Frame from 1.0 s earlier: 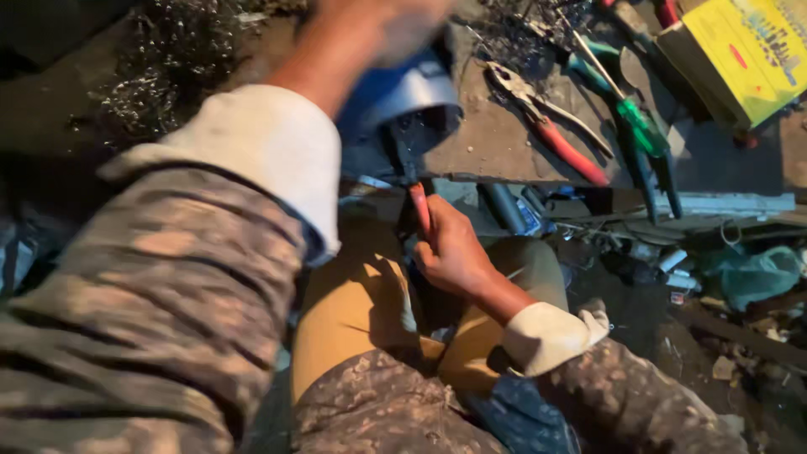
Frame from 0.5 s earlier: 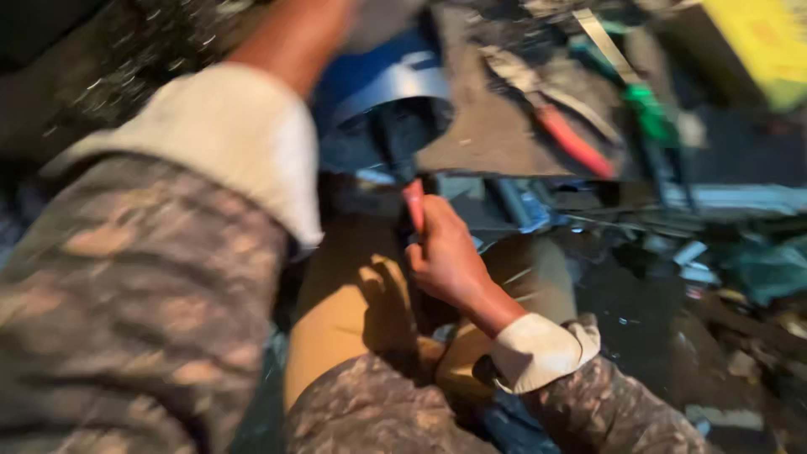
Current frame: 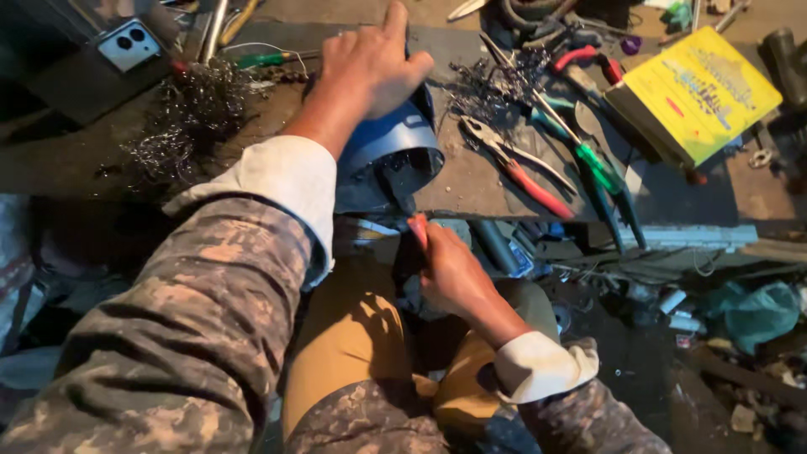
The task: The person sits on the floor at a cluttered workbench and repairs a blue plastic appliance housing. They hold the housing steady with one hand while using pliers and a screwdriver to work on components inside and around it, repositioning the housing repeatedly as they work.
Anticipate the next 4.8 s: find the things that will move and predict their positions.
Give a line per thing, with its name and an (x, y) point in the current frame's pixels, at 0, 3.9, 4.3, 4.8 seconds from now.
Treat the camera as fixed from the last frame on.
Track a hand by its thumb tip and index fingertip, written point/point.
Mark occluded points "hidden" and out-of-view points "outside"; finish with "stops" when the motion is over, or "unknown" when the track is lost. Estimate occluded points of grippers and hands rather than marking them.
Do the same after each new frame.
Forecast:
red-handled combination pliers: (412, 218) (412, 229) (504, 176) (529, 159)
left hand: (425, 51)/(394, 6) (462, 57)/(436, 29) (417, 54)/(377, 29) (426, 50)/(386, 21)
right hand: (426, 268)/(420, 239) (425, 276)/(421, 245) (514, 204)/(514, 192) (580, 164)/(599, 151)

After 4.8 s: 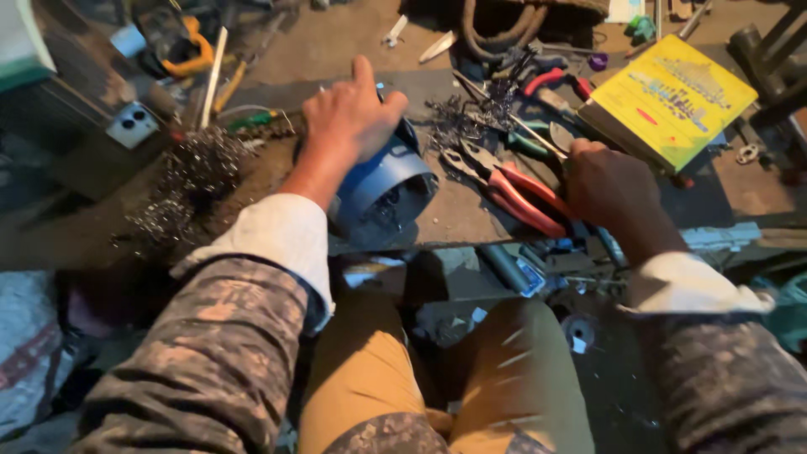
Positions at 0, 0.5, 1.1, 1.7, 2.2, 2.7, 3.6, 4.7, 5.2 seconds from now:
blue appliance housing: (381, 179) (373, 189) (376, 196) (374, 198) (376, 193) (374, 190) hidden (373, 181) hidden
long green-handled screwdriver: (555, 150) (500, 309) (507, 297) (529, 159) (498, 300) (449, 311) (416, 291) (549, 245) (503, 128)
small tangle of dark wire scraps: (469, 117) (469, 117) (469, 117) (447, 112) (433, 109) stops
left hand: (397, 92)/(358, 70) (396, 97)/(361, 67) (391, 95)/(363, 76) (393, 92)/(367, 82) (399, 86)/(363, 79) (404, 105)/(364, 93) unknown
right hand: (565, 178)/(583, 163) (529, 373)/(527, 359) (541, 360)/(545, 347) (562, 206)/(570, 185) (529, 368)/(537, 359) (479, 368)/(496, 351) (423, 318)/(433, 324) (546, 311)/(559, 294) (491, 188)/(516, 163)

